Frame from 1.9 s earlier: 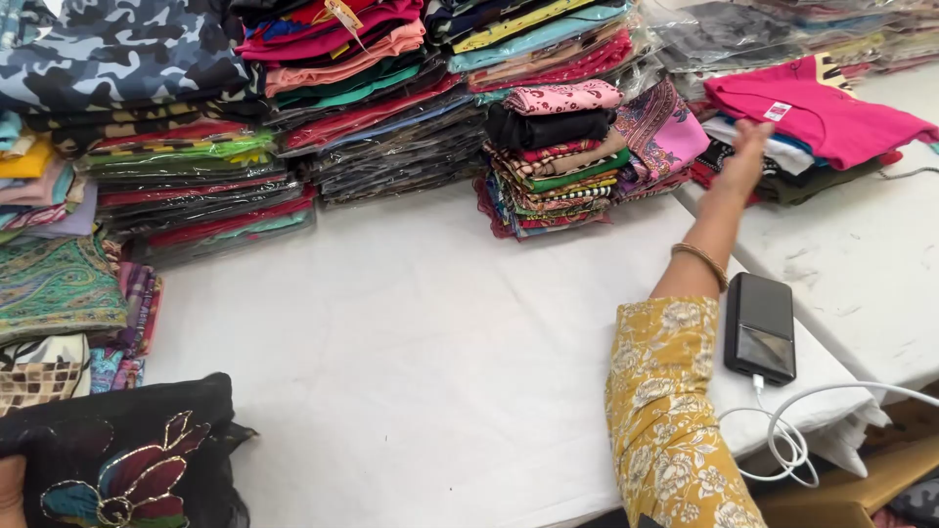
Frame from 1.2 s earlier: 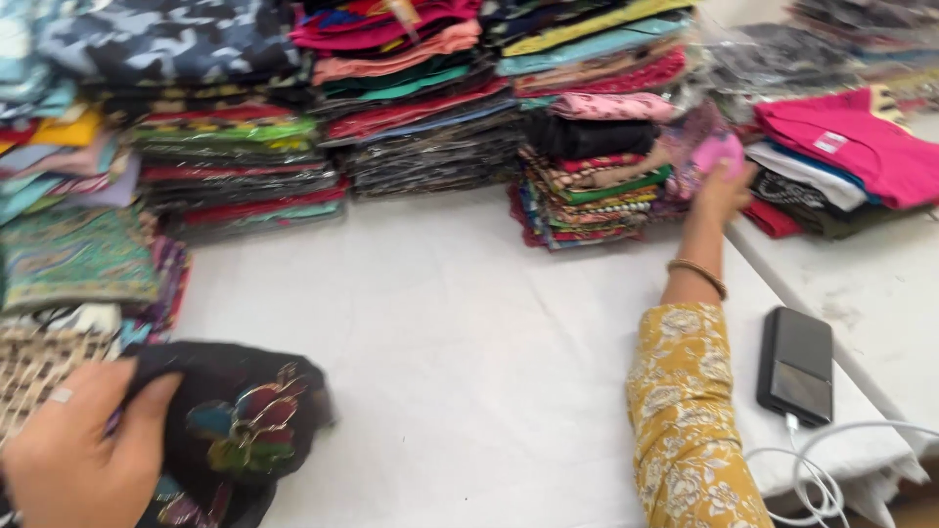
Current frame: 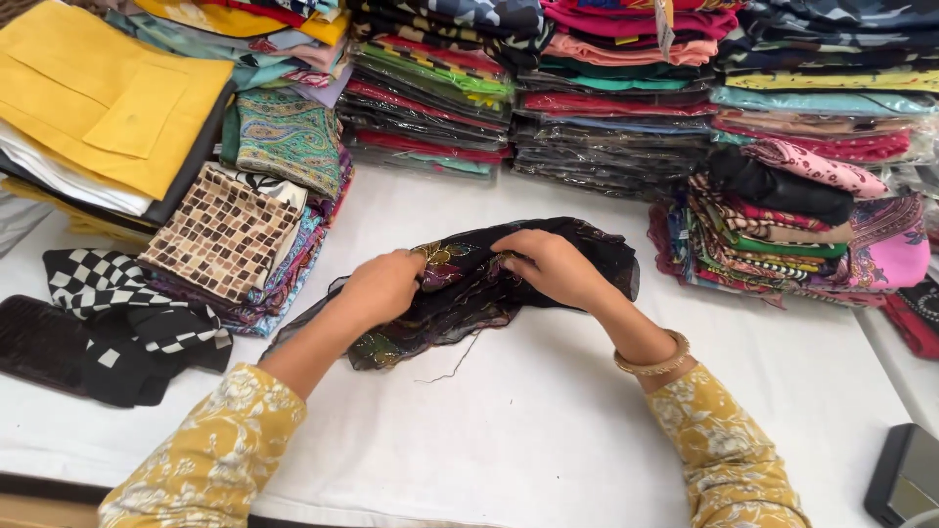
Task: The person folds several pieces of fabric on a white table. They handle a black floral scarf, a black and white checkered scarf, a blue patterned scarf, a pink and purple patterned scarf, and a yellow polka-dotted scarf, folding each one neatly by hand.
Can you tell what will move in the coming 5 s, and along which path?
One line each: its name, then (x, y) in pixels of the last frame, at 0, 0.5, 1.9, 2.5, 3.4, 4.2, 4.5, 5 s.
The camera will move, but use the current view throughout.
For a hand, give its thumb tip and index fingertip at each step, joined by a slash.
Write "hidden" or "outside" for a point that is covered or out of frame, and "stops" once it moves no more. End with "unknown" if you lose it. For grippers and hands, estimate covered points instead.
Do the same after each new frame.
black floral scarf: (467, 286) (489, 239) (525, 267) (513, 308) (530, 284) (530, 293) (526, 301) (519, 312)
left hand: (416, 291)/(417, 272) (414, 147)/(420, 132) (372, 277)/(404, 278) (364, 253)/(342, 244) (394, 205)/(407, 188) (389, 306)/(409, 307) (377, 262)/(390, 247) (557, 314)/(578, 272)
right hand: (507, 263)/(497, 245) (564, 218)/(567, 209) (662, 341)/(644, 319) (682, 293)/(687, 286) (670, 251)/(694, 217) (675, 358)/(662, 346) (694, 334)/(683, 311) (608, 321)/(611, 302)

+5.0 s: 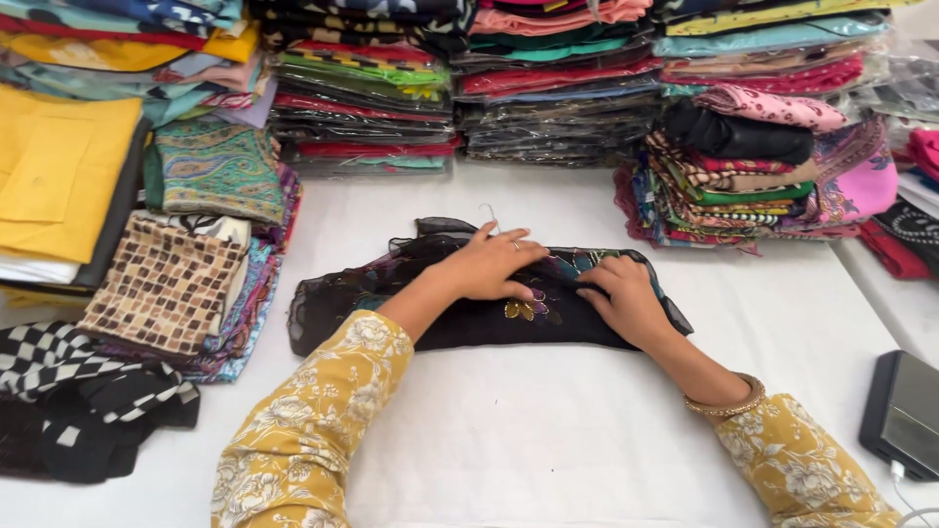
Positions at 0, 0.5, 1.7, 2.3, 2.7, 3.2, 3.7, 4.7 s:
black floral scarf: (491, 301) (499, 297) (495, 305) (499, 292) (483, 288) (478, 282) (489, 277) (470, 274)
left hand: (528, 297)/(544, 250) (485, 305)/(483, 289) (383, 291)/(366, 289) (391, 269)/(382, 256) (333, 233)/(342, 215) (427, 265)/(435, 255) (384, 239)/(386, 224) (434, 275)/(432, 246)
right hand: (582, 295)/(582, 276) (575, 306)/(576, 285) (588, 291)/(589, 277) (613, 267)/(617, 256) (619, 252)/(617, 230) (497, 279)/(496, 262) (499, 271)/(496, 257) (496, 270)/(488, 241)

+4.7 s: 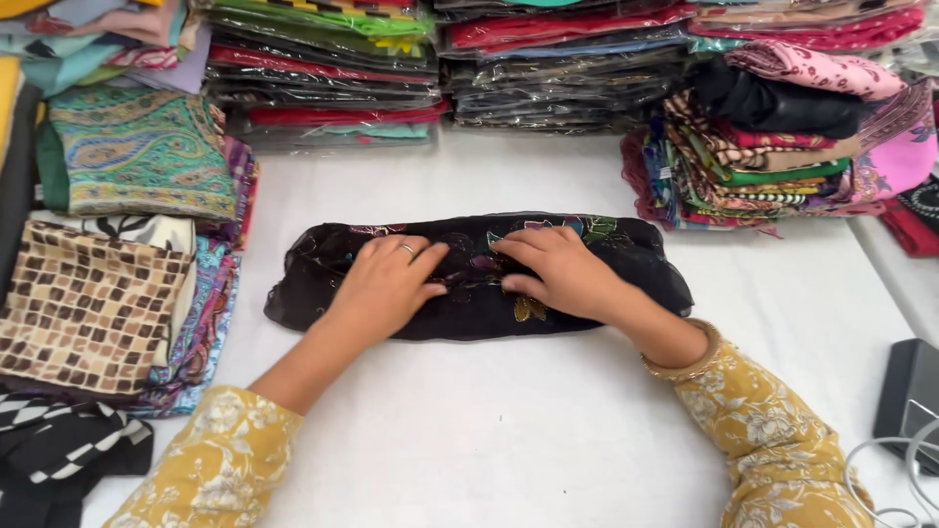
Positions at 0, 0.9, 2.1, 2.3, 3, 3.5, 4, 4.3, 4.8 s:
black floral scarf: (477, 277) (478, 277) (460, 273) (469, 271) (486, 270) (518, 280) (596, 281) (588, 273) (568, 263)
left hand: (436, 281)/(434, 247) (395, 245)/(382, 243) (382, 264)/(384, 223) (379, 257)/(381, 220) (344, 272)/(337, 228) (399, 245)/(404, 212) (649, 231)/(629, 214) (525, 246)/(518, 227) (517, 309)/(515, 247)
right hand: (509, 275)/(500, 241) (557, 252)/(560, 240) (602, 258)/(610, 223) (614, 249)/(634, 226) (644, 267)/(661, 240) (685, 283)/(683, 255) (687, 275)/(685, 250) (674, 294)/(676, 261) (629, 263)/(627, 253)

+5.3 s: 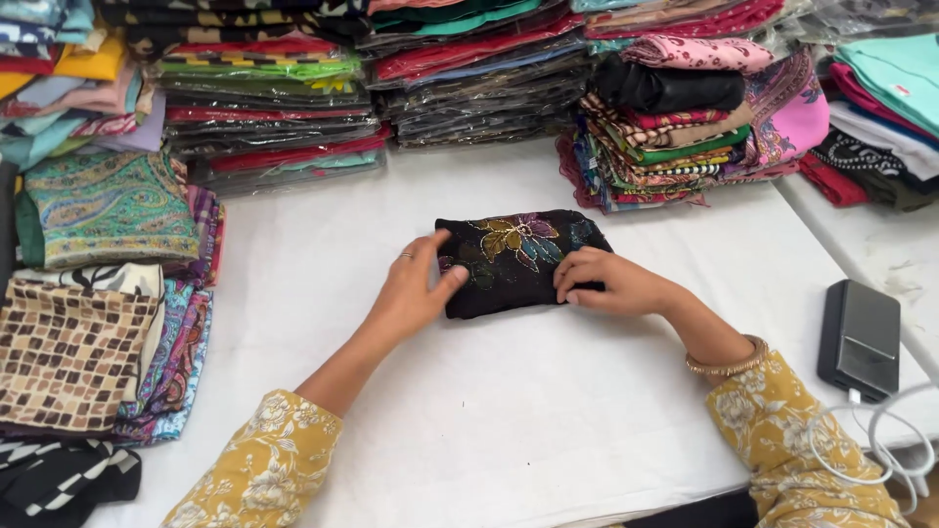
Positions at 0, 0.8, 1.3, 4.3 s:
black floral scarf: (518, 263) (471, 258) (499, 258) (935, 116)
left hand: (463, 275)/(446, 234) (410, 255)/(413, 212) (528, 251)/(527, 219) unknown
right hand: (574, 299)/(565, 299) (527, 304)/(508, 263) (547, 270)/(538, 254) outside

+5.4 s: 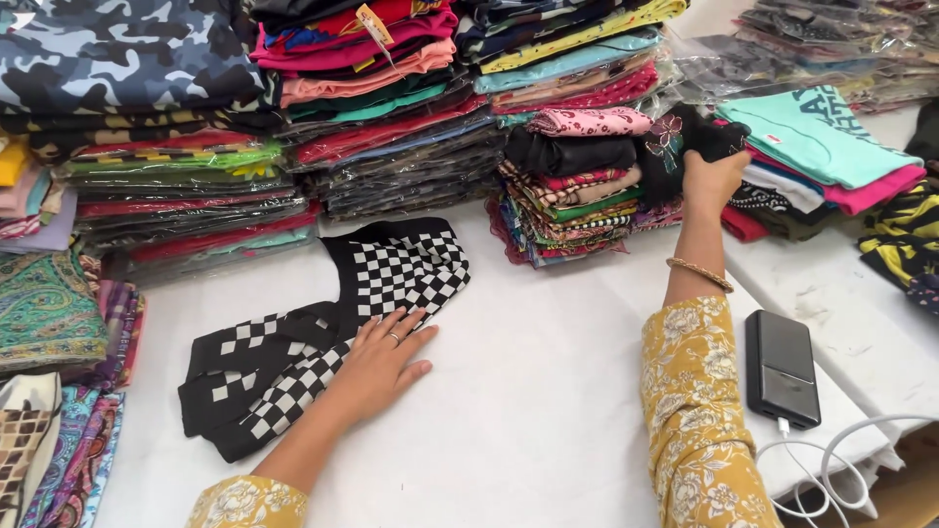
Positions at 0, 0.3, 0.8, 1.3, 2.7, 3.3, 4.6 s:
black and white checkered scarf: (330, 334) (329, 333) (330, 328) (331, 330) (341, 338) (345, 318) (336, 340)
left hand: (430, 362)/(433, 327) (428, 360)/(431, 326) (429, 357)/(433, 323) (432, 360)/(435, 326) (439, 369)/(438, 353) (394, 297)/(367, 268) (439, 347)/(462, 335)
right hand: (689, 152)/(729, 150) (679, 143)/(732, 134) (656, 142)/(655, 132) (644, 131)/(650, 134) (371, 262)/(354, 261) (490, 343)/(471, 308) (484, 328)/(479, 296)

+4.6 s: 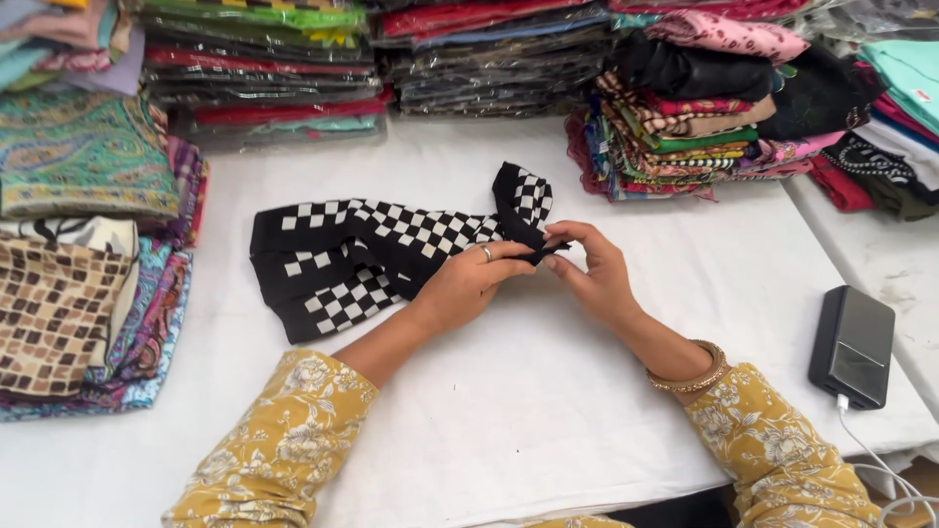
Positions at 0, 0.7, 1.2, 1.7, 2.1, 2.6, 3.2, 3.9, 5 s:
black and white checkered scarf: (399, 252) (403, 255) (547, 225) (557, 226) (529, 197) (508, 250) (501, 240) (507, 225) (491, 254)
left hand: (501, 275)/(528, 266) (472, 244)/(493, 224) (371, 198)/(377, 175) (373, 199)/(392, 166) (282, 158)/(302, 126) (342, 309)/(361, 310) (322, 318)/(363, 311) (304, 271)/(312, 258) (289, 306)/(304, 301)
right hand: (545, 263)/(548, 229) (609, 216)/(614, 205) (824, 69)/(841, 65) (839, 78)/(853, 72) (834, 83)/(844, 85) (679, 260)/(671, 259) (696, 261)/(688, 260) (728, 222)/(731, 218) (665, 253)/(660, 243)

